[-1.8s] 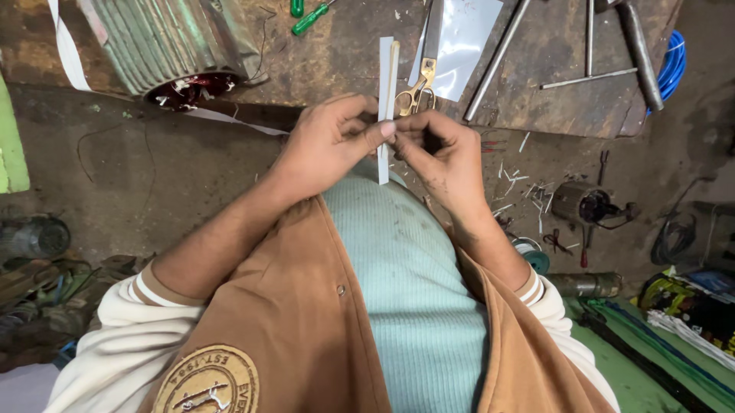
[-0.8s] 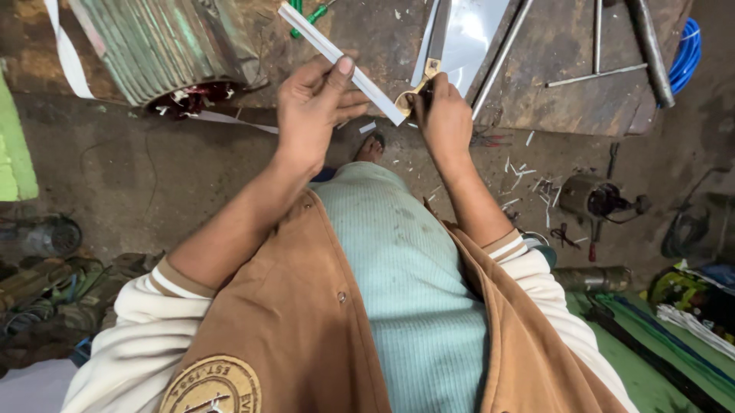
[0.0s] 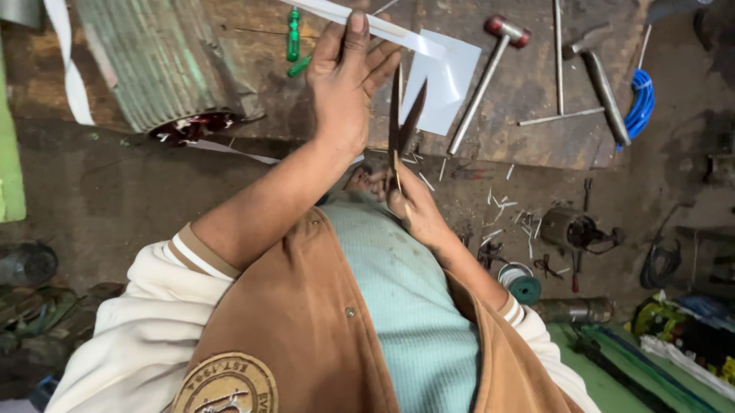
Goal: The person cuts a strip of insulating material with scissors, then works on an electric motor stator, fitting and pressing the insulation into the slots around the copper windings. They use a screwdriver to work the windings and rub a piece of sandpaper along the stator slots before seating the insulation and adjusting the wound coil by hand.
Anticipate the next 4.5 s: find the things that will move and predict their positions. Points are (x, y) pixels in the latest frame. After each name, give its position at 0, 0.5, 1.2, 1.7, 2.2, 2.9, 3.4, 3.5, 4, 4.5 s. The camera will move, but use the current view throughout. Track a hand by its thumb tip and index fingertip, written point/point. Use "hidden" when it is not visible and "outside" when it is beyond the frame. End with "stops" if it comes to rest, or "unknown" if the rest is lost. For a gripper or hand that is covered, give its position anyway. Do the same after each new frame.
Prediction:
white insulation strip: (367, 24) (376, 40) (382, 77) (345, 134) (226, 131) (85, 119) (172, 127) (176, 145) (216, 146) (240, 152)
thin cream-coloured strip: (342, 15) (396, 49) (395, 57) (395, 57) (395, 57) (395, 57) (395, 57) hidden hidden hidden
brass-handled scissors: (396, 143) (404, 126) (441, 114) (423, 105) (423, 105) (423, 105) (423, 105) (423, 105) (423, 105) hidden
ribbed green motor stator: (167, 63) (167, 63) (167, 63) (167, 63) (167, 63) (167, 63) (167, 63) (167, 63) (148, 49) (153, 16)
left hand: (356, 27)/(368, 15) (382, 48)/(395, 44) (375, 90)/(369, 92) (342, 152)/(335, 129) (204, 123)/(204, 111) (52, 92)/(42, 90) (139, 118)/(129, 117) (158, 143)/(158, 135) (146, 110)/(166, 82) (189, 85)/(196, 44)
right hand: (389, 184)/(380, 166) (378, 169)/(378, 164) (440, 141)/(451, 126) (360, 137)/(356, 126) (229, 141)/(225, 112) (127, 141)/(110, 119) (205, 143)/(198, 122) (195, 158)/(190, 139) (220, 162)/(227, 152) (236, 160)/(246, 153)

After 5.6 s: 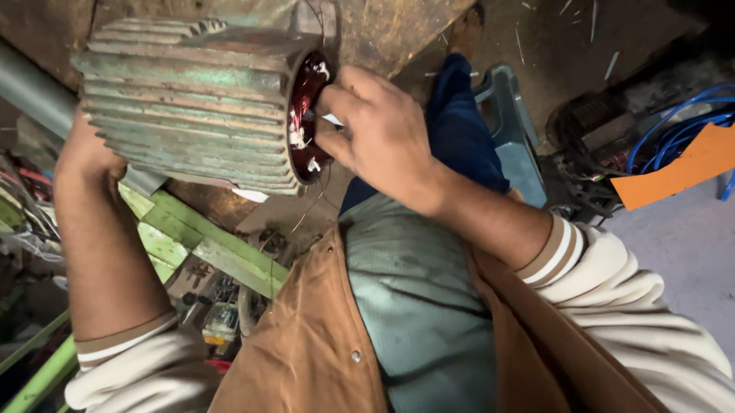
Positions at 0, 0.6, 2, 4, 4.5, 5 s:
ribbed green motor stator: (204, 106) (207, 104) (226, 89) (250, 95) (260, 77) (270, 57)
left hand: (137, 105)/(147, 89) (145, 96)/(150, 80) (143, 81)/(155, 77) unknown
right hand: (323, 136)/(329, 111) (325, 130)/(330, 111) (330, 129)/(330, 104) (346, 116)/(338, 101) (327, 96)/(308, 10) (293, 52)/(247, 25)

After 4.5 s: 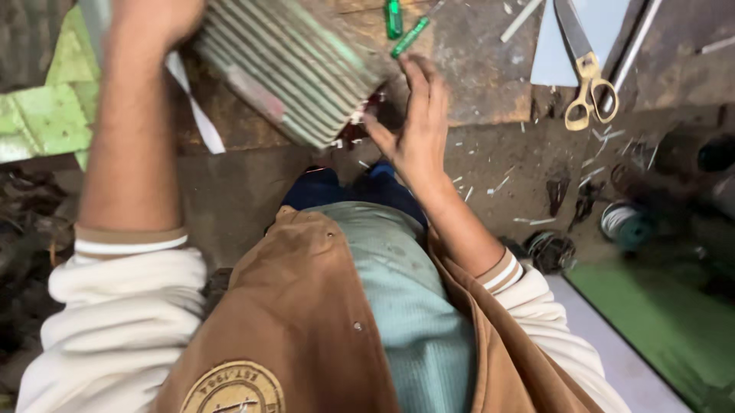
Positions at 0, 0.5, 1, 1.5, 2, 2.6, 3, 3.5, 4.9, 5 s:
ribbed green motor stator: (291, 71) (292, 68) (206, 142) (209, 103) (251, 31) (298, 39) stops
right hand: (367, 113)/(405, 66) (365, 76)/(360, 44) (268, 194)/(225, 186) (264, 174)/(222, 152) (297, 98)/(251, 66) (370, 111)/(344, 96) (368, 97)/(341, 82) (355, 93)/(338, 80) (367, 147)/(369, 105) (364, 165)/(361, 125)

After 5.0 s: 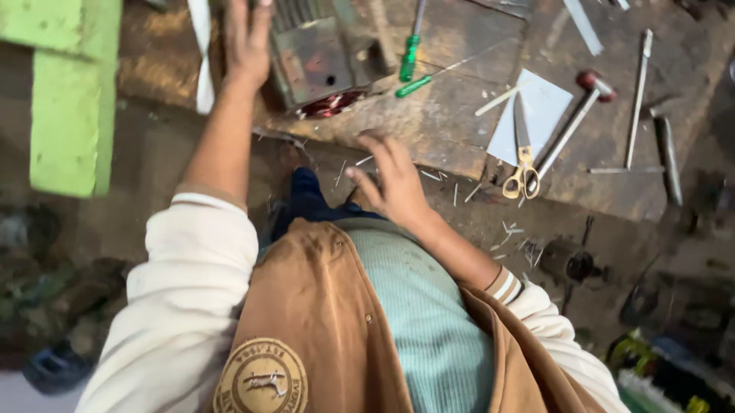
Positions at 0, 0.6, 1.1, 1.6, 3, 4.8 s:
ribbed green motor stator: (322, 52) (286, 51) (308, 70) (311, 75) (313, 81) hidden
left hand: outside (302, 138)/(261, 115) (300, 172)/(314, 148) (298, 150)/(302, 133) (313, 119)/(256, 86) unknown
right hand: (350, 170)/(362, 135) (307, 69)/(320, 19) (357, 97)/(354, 97) (320, 137)/(316, 117) (332, 122)/(374, 91) (389, 131)/(398, 97)

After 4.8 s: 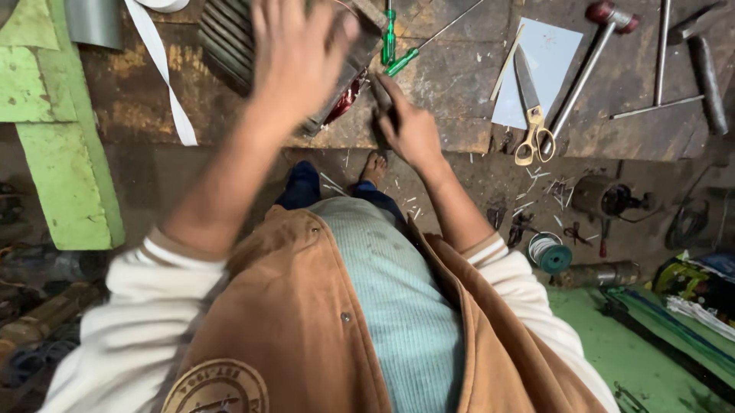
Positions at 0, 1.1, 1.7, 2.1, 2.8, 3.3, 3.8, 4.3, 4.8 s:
large green-handled screwdriver: (389, 38) (389, 38) (389, 38) (389, 38) (389, 38) (389, 38) (389, 38) (454, 41) (525, 53)
thin green-handled screwdriver: (402, 62) (402, 62) (402, 62) (402, 62) (402, 62) (402, 62) (422, 37) (469, 59) (528, 79)
right hand: (382, 117)/(385, 78) (374, 187)/(376, 175) (329, 161)/(320, 146) (340, 149)/(324, 131) (348, 103)/(334, 86) (356, 116)/(357, 102) (400, 58)/(403, 32) (453, 85)/(447, 44) (505, 90)/(515, 51)

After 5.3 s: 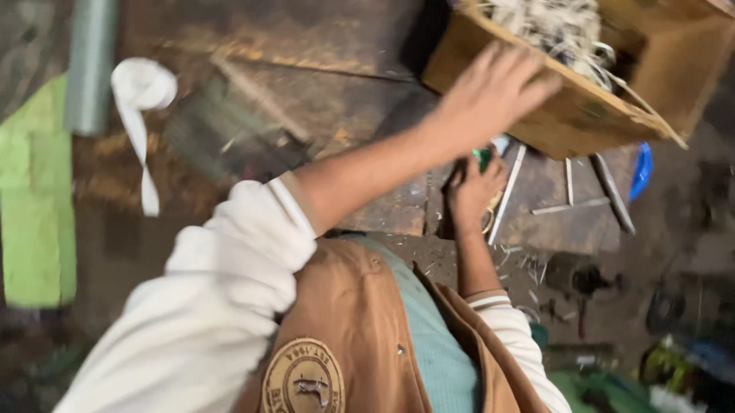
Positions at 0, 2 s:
large green-handled screwdriver: (481, 158) (286, 165)
thin green-handled screwdriver: (489, 156) (293, 177)
cardboard box of scraps: (574, 75) (596, 63)
camouflage cloth bag: (29, 46) outside
left hand: (517, 102)/(546, 78) outside
right hand: (461, 170)/(469, 148) (214, 190)/(213, 153)

